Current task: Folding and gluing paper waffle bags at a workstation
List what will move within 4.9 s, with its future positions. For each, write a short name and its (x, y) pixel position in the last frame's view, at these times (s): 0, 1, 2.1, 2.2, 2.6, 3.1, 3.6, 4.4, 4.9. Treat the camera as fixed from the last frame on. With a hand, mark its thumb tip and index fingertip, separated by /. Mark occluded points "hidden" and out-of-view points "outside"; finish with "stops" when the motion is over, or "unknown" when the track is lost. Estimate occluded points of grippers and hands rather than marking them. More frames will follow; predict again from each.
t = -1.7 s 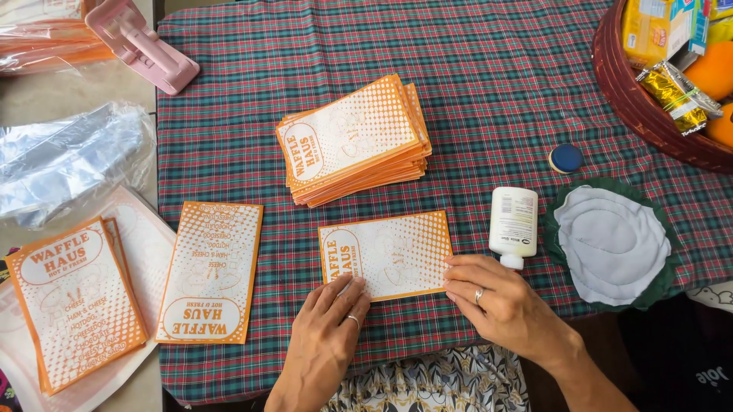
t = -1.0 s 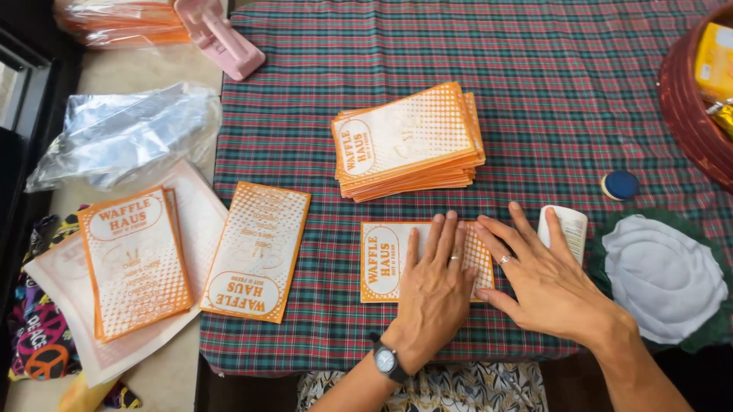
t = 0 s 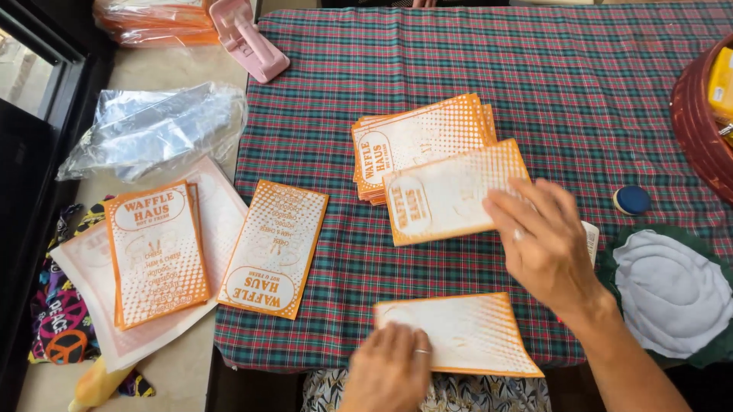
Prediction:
white glue bottle with red nozzle: (589, 243) (572, 271) (581, 231) (577, 230) (565, 210) (574, 247) (605, 287) (458, 288) (577, 263)
orange and white paper waffle bag: (456, 334) (264, 238) stops
orange and white paper waffle bag: (457, 192) (448, 261) (445, 249) (444, 250) (448, 238) (449, 245) (441, 249) (442, 236) (433, 256)
left hand: (414, 344)/(420, 324) (435, 303)/(439, 274) (480, 272)/(463, 230) (480, 278)/(462, 228) (485, 295)/(467, 223) (486, 307)/(469, 222) (474, 288)/(460, 225) (452, 244)/(466, 225) (448, 267)/(460, 247)
right hand: (499, 214)/(484, 205) (586, 262)/(581, 249) (570, 241)/(606, 221) (565, 238)/(601, 219) (549, 217)/(581, 202) (558, 256)/(584, 237) (591, 304)/(624, 276) (451, 303)/(469, 276) (575, 247)/(595, 215)

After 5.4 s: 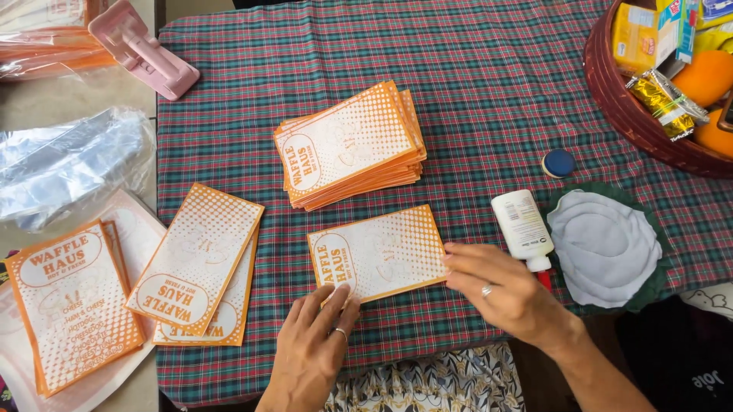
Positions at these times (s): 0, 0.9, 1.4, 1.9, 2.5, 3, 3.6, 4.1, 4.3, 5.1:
white glue bottle with red nozzle: (522, 228) (522, 228) (522, 228) (522, 228) (522, 228) (522, 228) (522, 228) (522, 228) (509, 221) (555, 213)
orange and white paper waffle bag: (378, 254) (378, 256) (383, 261) (380, 263) (376, 263) (377, 262) (385, 311) (189, 247) (195, 250) (195, 250)
orange and white paper waffle bag: (347, 137) (347, 137) (347, 137) (347, 137) (347, 137) (347, 137) (339, 141) (374, 249) (379, 253) (387, 263)
left hand: (345, 316)/(357, 302) (350, 314)/(354, 294) (452, 263)/(422, 217) (452, 271)/(420, 213) (436, 253)/(417, 208) (322, 261)/(312, 230) (397, 365)/(394, 312) (205, 285)/(201, 253) (319, 278)/(305, 261) (392, 278)/(378, 275)
right hand: (451, 283)/(446, 273) (439, 284)/(427, 210) (448, 275)/(430, 216) (445, 276)/(424, 221) (441, 281)/(421, 217) (442, 286)/(420, 217) (394, 172)/(378, 151) (410, 279)/(400, 255) (491, 233)/(505, 205) (564, 224)/(572, 184)

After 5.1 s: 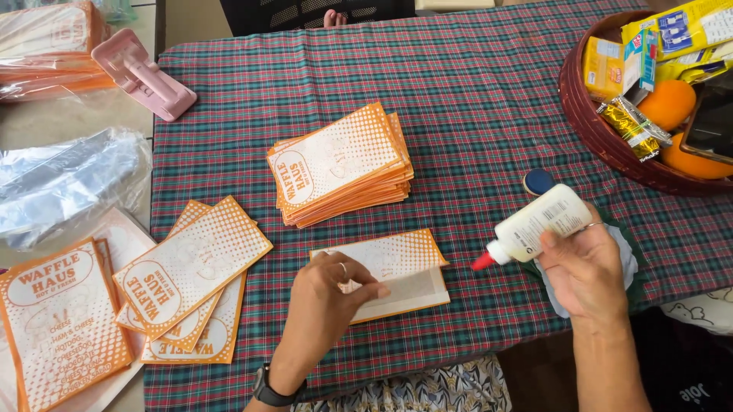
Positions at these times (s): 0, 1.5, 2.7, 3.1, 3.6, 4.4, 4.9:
white glue bottle with red nozzle: (538, 225) (497, 286) (390, 311) (474, 262) (502, 241) stops
orange and white paper waffle bag: (381, 275) (381, 277) (375, 250) (372, 259) (372, 282) stops
left hand: (386, 290)/(373, 287) (431, 324)/(402, 245) (395, 259)/(394, 273) (393, 274)/(398, 273) (365, 343)/(376, 339) (341, 329)/(354, 311) (416, 286)/(408, 261)
right hand: (547, 236)/(553, 199) (492, 301)/(502, 272) (384, 326)/(394, 296) (477, 271)/(487, 235) (486, 261)/(489, 257) (427, 316)/(419, 285) (432, 315)/(418, 246)

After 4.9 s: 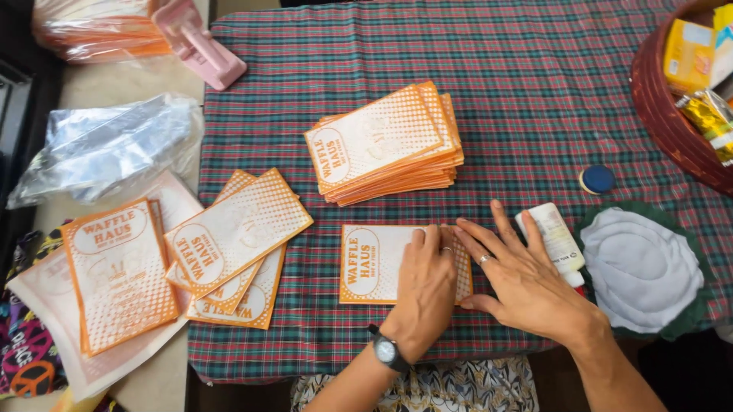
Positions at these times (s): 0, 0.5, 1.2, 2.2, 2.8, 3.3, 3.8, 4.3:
white glue bottle with red nozzle: (552, 241) (552, 241) (552, 241) (552, 241) (552, 241) (544, 237) (580, 229) (542, 229)
orange and white paper waffle bag: (404, 264) (405, 265) (407, 263) (405, 268) (274, 275) (239, 225) stops
orange and white paper waffle bag: (373, 137) (373, 137) (373, 137) (373, 137) (396, 214) (402, 255) stops
left hand: (449, 273)/(444, 246) (349, 274)/(359, 256) (351, 311)/(363, 296) (399, 265)/(354, 223) (245, 305)/(252, 276) (343, 262)/(337, 247) (420, 296)/(418, 272) (403, 245)/(395, 236)
right hand: (463, 304)/(456, 232) (461, 305)/(451, 229) (468, 300)/(453, 227) (460, 204)/(460, 198) (444, 243)/(429, 232) (538, 251)/(574, 214) (580, 238)/(582, 203) (538, 241)/(554, 214)

